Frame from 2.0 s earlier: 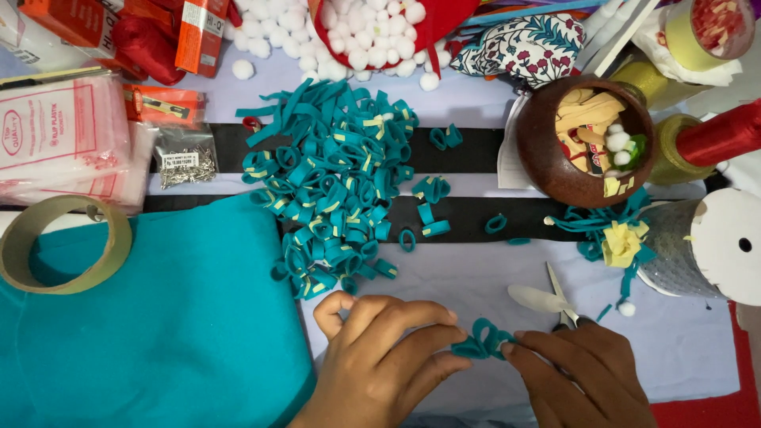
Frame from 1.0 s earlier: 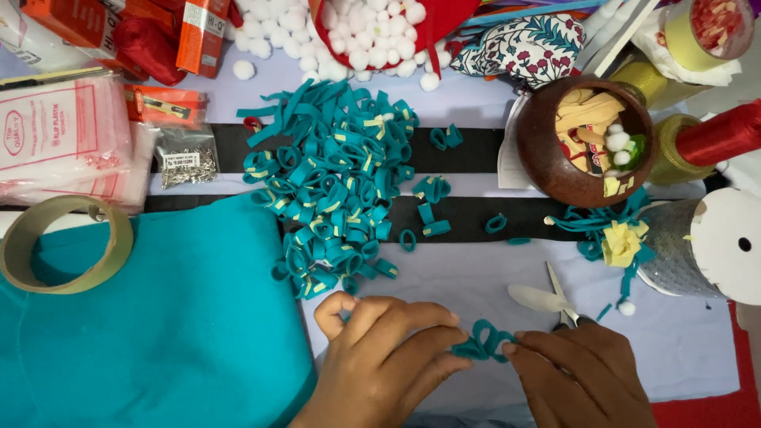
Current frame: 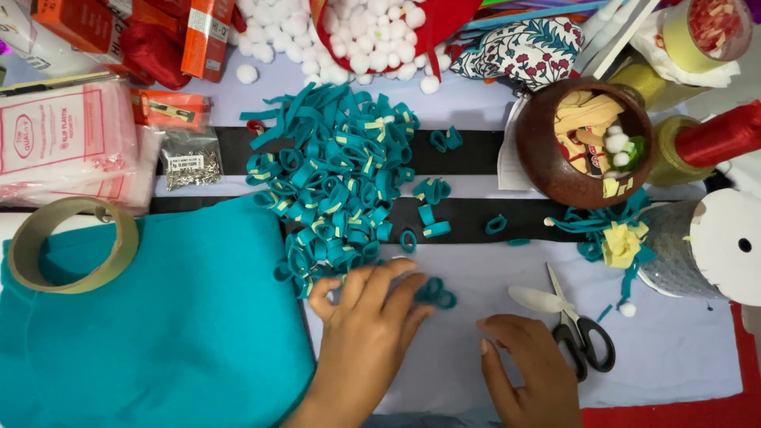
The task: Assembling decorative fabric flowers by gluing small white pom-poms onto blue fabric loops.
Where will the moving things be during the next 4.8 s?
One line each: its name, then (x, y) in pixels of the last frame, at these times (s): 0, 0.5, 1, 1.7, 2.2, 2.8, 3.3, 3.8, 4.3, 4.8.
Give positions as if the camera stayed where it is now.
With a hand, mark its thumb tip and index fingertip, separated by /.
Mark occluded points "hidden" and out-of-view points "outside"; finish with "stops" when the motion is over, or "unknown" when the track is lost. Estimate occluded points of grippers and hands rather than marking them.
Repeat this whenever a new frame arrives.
teal three-loop fabric flower piece: (435, 294) (435, 297) (435, 297) (435, 297) (435, 297) (435, 297) (435, 297) (436, 297) (451, 306) (448, 309)
left hand: (429, 312)/(420, 278) (405, 313)/(406, 293) (412, 315)/(412, 294) (396, 314)/(406, 286) (344, 322)/(351, 302) (322, 299)/(325, 280) (318, 297)/(321, 279) (334, 299)/(339, 280) stops
right hand: (487, 345)/(478, 325) (457, 326)/(465, 301) (452, 322)/(462, 299) (492, 341)/(494, 335) (533, 331)/(580, 286) (612, 334)/(604, 367) (515, 345)/(486, 336) (457, 320)/(458, 307) (474, 330)/(473, 320) (471, 333)/(471, 319)

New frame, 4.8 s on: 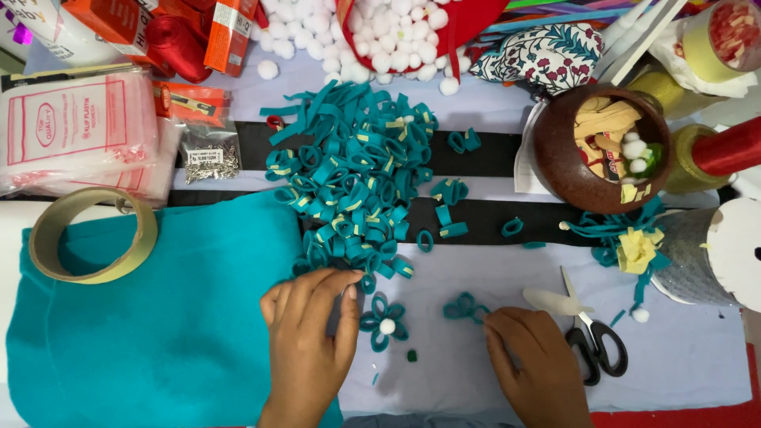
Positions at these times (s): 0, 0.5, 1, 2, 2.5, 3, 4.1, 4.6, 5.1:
single teal fabric loop: hidden hidden hidden (455, 279) (476, 306) (541, 327) (526, 393) (524, 401) (510, 411)
single teal fabric loop: hidden hidden hidden (423, 284) (431, 269) (442, 252) hidden hidden hidden
left hand: (354, 294)/(358, 275) (352, 292)/(356, 274) (352, 293)/(357, 276) (350, 295)/(355, 276) (455, 319)/(458, 281) (430, 286)/(437, 262) (503, 383)/(506, 371) (517, 399)/(516, 393) (500, 410)/(508, 413)
right hand: (487, 333)/(487, 319) (560, 340)/(556, 336) (482, 326)/(475, 315) (476, 274)/(465, 267) (496, 298)/(474, 308) (583, 330)/(553, 318) (506, 388)/(505, 365) (482, 399)/(479, 398) (522, 388)/(490, 372)

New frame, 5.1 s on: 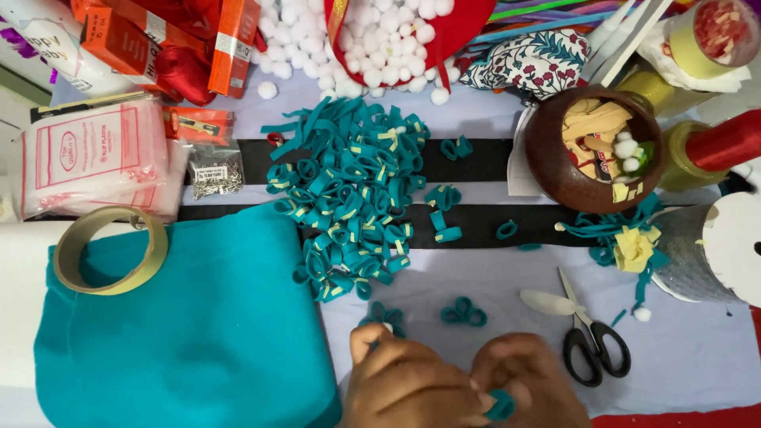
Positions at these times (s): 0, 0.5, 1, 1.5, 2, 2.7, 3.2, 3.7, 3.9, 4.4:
single teal fabric loop: (498, 405) (487, 399) (481, 385) (485, 343) (472, 333) (471, 332) (473, 333) (472, 348) (477, 368) (477, 372)
left hand: (475, 399)/(486, 403) (478, 399)/(478, 378) (459, 372)/(469, 351) (425, 348)/(428, 339) (441, 331)/(439, 310) (443, 335)/(441, 315) (434, 334)/(430, 313) (451, 356)/(441, 355) (470, 376)/(460, 353) (471, 380)/(466, 373)
right hand: (513, 385)/(486, 370) (494, 424)/(494, 402) (486, 408)/(489, 399) (490, 357)/(486, 349) (472, 346)/(472, 337) (470, 341)/(472, 335) (483, 360)/(488, 347) (475, 364)/(476, 353) (480, 375)/(480, 379) (530, 374)/(542, 364)

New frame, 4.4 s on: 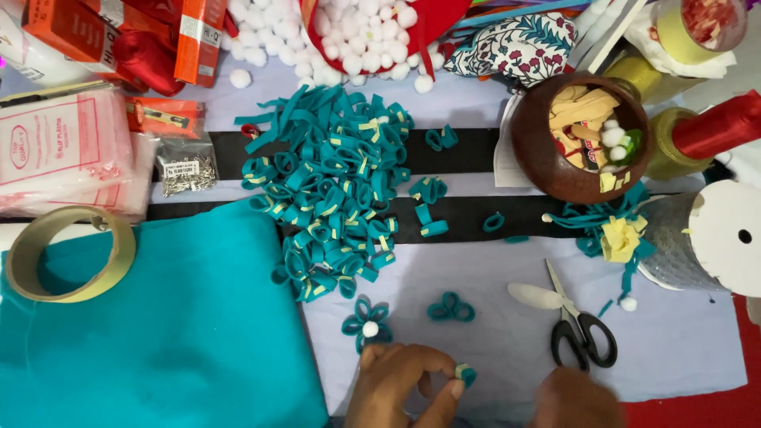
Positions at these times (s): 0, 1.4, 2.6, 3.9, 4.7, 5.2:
single teal fabric loop: (465, 376) (458, 348) (474, 351) stops
small white glue bottle: (539, 297) (537, 353) (537, 356) (558, 365) (562, 366) (565, 379)
left hand: (459, 384)/(453, 377) (453, 352)/(458, 338) (472, 366)/(462, 356) stops
right hand: (518, 374)/(531, 364) (542, 364)/(528, 336) (552, 362)/(539, 345) (569, 376)/(562, 340) (573, 377)/(566, 340) (578, 396)/(569, 348)

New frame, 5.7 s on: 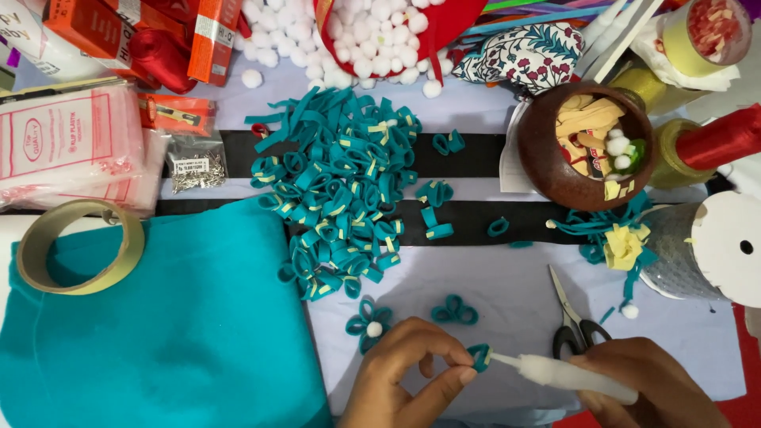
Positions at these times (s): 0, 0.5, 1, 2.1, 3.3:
single teal fabric loop: (478, 357) (477, 356) (478, 355) (475, 353) (455, 343)
small white glue bottle: (568, 376) (566, 371) (565, 382) (564, 360) (548, 316)
left hand: (471, 365)/(469, 360) (472, 365)/(469, 360) (470, 364)/(467, 358) (467, 362)/(463, 356) (447, 353)/(448, 348)
right hand: (583, 397)/(574, 350) (579, 389)/(574, 347) (580, 402)/(573, 352) (579, 367)/(564, 343) (527, 342)/(561, 315)

